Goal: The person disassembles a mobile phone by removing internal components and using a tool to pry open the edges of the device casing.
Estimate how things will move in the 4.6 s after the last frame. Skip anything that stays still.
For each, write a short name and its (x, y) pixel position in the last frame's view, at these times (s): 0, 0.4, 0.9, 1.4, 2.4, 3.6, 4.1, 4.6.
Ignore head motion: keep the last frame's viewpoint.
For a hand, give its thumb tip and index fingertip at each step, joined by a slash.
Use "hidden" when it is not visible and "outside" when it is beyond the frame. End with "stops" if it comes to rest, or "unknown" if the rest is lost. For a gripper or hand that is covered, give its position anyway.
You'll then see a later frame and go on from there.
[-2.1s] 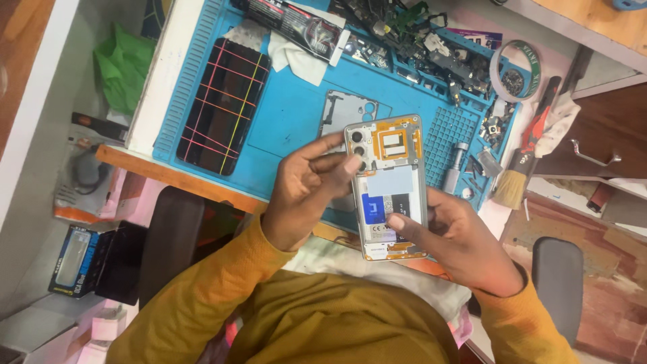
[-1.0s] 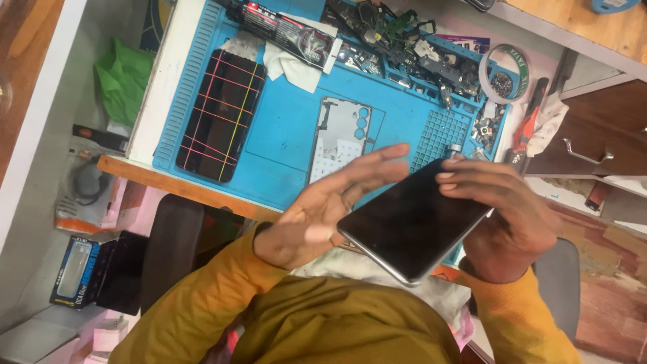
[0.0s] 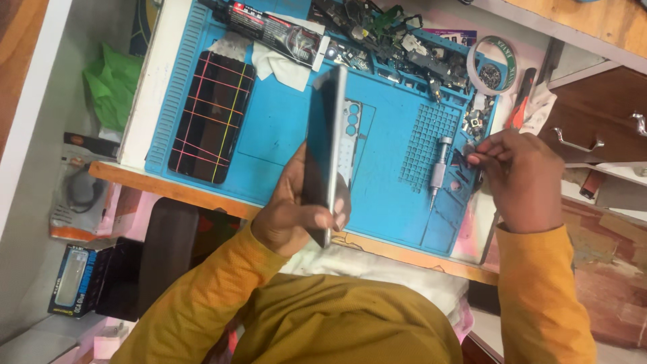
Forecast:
smartphone with back cover removed: (327, 154) (301, 138) (317, 152) (311, 154) (308, 137) (301, 149) (301, 150) (307, 143)
small black pry pick: (469, 152) (483, 134) (360, 222) (359, 222) (362, 193) (353, 221) (350, 228) (359, 215)
left hand: (334, 220)/(337, 128) (319, 173)/(320, 132) (356, 202)/(330, 119) (357, 201)/(323, 118) (359, 177)/(321, 129) (345, 192)/(319, 120) (346, 192)/(316, 120) (350, 185)/(322, 123)
right hand: (475, 156)/(487, 150) (486, 136)/(496, 136) (375, 228)/(372, 214) (372, 231)/(372, 226) (370, 206)/(363, 198) (365, 226)/(364, 210) (361, 229)/(358, 222) (369, 220)/(365, 207)

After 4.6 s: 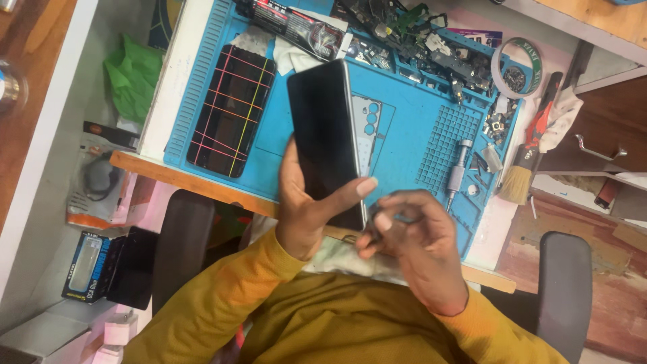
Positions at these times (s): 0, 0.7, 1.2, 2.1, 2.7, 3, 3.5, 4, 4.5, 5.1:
smartphone with back cover removed: (327, 144) (317, 110) (310, 113) (307, 108) (313, 117) (314, 120) (315, 120) (311, 126) (308, 121) (303, 124)
small black pry pick: (374, 217) (360, 167) (368, 169) (383, 172) (369, 182) (367, 185) (370, 187) (366, 190) (370, 184) (370, 191)
left hand: (369, 187)/(342, 123) (361, 145)/(325, 103) (352, 145)/(317, 104) (348, 156)/(314, 90) (349, 156)/(311, 85) (350, 159)/(317, 103) (345, 157)/(308, 93) (357, 164)/(311, 118) (352, 161)/(306, 110) (349, 161)/(300, 105)
right hand: (385, 223)/(380, 209) (357, 175)/(352, 182) (364, 173)/(362, 176) (386, 177)/(378, 157) (376, 194)/(378, 180) (374, 196)/(376, 188) (378, 199)/(378, 193) stops

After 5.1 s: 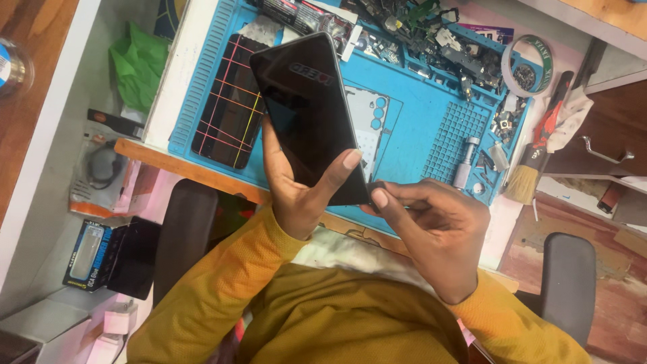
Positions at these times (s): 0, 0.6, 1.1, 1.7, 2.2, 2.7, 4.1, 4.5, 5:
smartphone with back cover removed: (310, 117) (315, 129) (312, 144) (307, 151) (306, 153) (308, 154) (307, 158) (306, 166) (308, 162)
small black pry pick: (375, 188) (367, 183) (384, 185) (375, 205) (377, 205) (376, 203) stops
left hand: (355, 157)/(307, 98) (361, 171)/(314, 110) (356, 178)/(339, 125) (341, 157)/(325, 135) (341, 156)/(318, 140) (347, 160)/(323, 143) (353, 166)/(332, 156) (359, 177)/(340, 166) (358, 173)/(337, 160)
right hand: (382, 200)/(382, 194) (371, 195)/(374, 183) (389, 194)/(390, 178) (381, 211)/(382, 197) (382, 211)/(383, 197) (381, 211)/(386, 198) (382, 202)/(382, 188) (380, 208)/(379, 193) (384, 206)/(381, 196)

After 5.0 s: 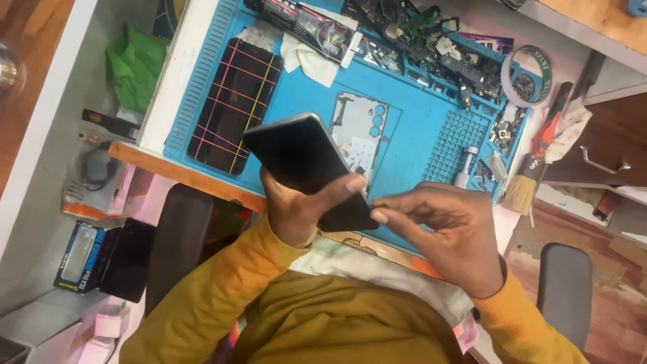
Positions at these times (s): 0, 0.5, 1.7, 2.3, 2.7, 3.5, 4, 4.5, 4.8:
small black pry pick: (374, 208) (377, 208) (374, 208) (378, 205) (383, 206) (377, 208) (378, 208) (375, 211) (386, 214)
left hand: (359, 182)/(338, 168) (336, 164)/(313, 145) (349, 175)/(326, 167) (358, 185)/(346, 172) (346, 166)/(324, 148) (347, 168)/(327, 160) (344, 162)/(325, 159) (340, 162)/(331, 162) (339, 158)/(330, 152)

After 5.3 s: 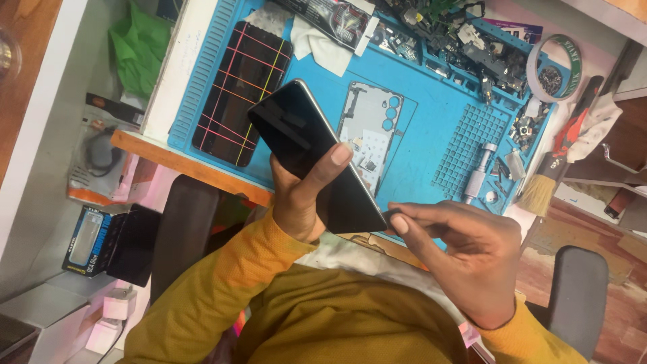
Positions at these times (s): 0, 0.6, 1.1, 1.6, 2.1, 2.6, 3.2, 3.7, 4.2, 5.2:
smartphone with back cover removed: (316, 157) (311, 165) (314, 162) (322, 158) (325, 158) (330, 164) (326, 168) (337, 171) (381, 179) (427, 177)
small black pry pick: (391, 215) (393, 207) (385, 207) (387, 210) (395, 209) (394, 208) (387, 195) (399, 201) (436, 190) (475, 179)
left hand: (346, 155)/(334, 147) (359, 172)/(337, 159) (357, 166)/(340, 155) (358, 156)/(343, 148) (357, 157)/(341, 145) (368, 171)/(355, 156) (372, 172)/(359, 166) (368, 167)/(361, 160) (414, 175)/(412, 161) (439, 139)/(431, 159)
right hand: (401, 222)/(399, 205) (392, 219)/(396, 209) (390, 217)/(394, 202) (396, 218)/(391, 206) (410, 219)/(409, 199) (399, 214)/(412, 199) (392, 210)/(395, 197) (411, 206)/(413, 191) (441, 202)/(450, 179) (473, 187)/(483, 180)

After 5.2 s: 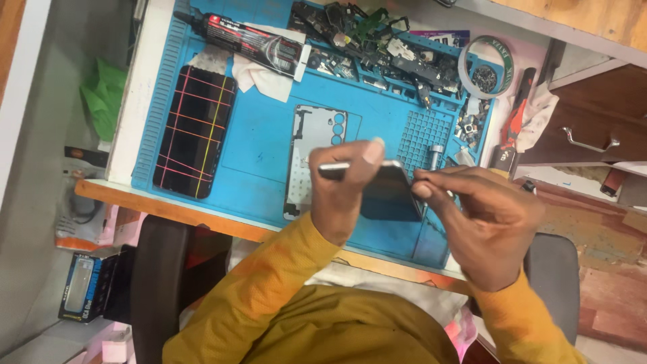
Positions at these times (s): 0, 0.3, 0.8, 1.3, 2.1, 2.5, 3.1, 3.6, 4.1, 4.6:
smartphone with back cover removed: (376, 186) (372, 190) (378, 205) (374, 194) (379, 203) (382, 206) (387, 209) (408, 210) (407, 213) (415, 220)
small black pry pick: (412, 183) (409, 186) (411, 190) (412, 188) (434, 196) (432, 206) (434, 210) (454, 209) (453, 214) (468, 223)
left hand: (379, 149)/(380, 168) (372, 149)/(376, 152) (397, 169)/(377, 197) (388, 157)/(372, 186) (404, 193)/(386, 200) (409, 205)/(406, 195) (415, 199)/(412, 206) (440, 225)/(427, 212) (444, 232)/(429, 212) (440, 240)/(432, 215)
right hand: (413, 191)/(419, 183) (417, 187)/(429, 174) (419, 201)/(430, 194) (419, 202)/(427, 184) (441, 199)/(445, 177) (444, 203)/(453, 182) (445, 211)/(457, 193) (490, 243)/(483, 239) (480, 224)/(476, 201) (483, 229)/(475, 204)

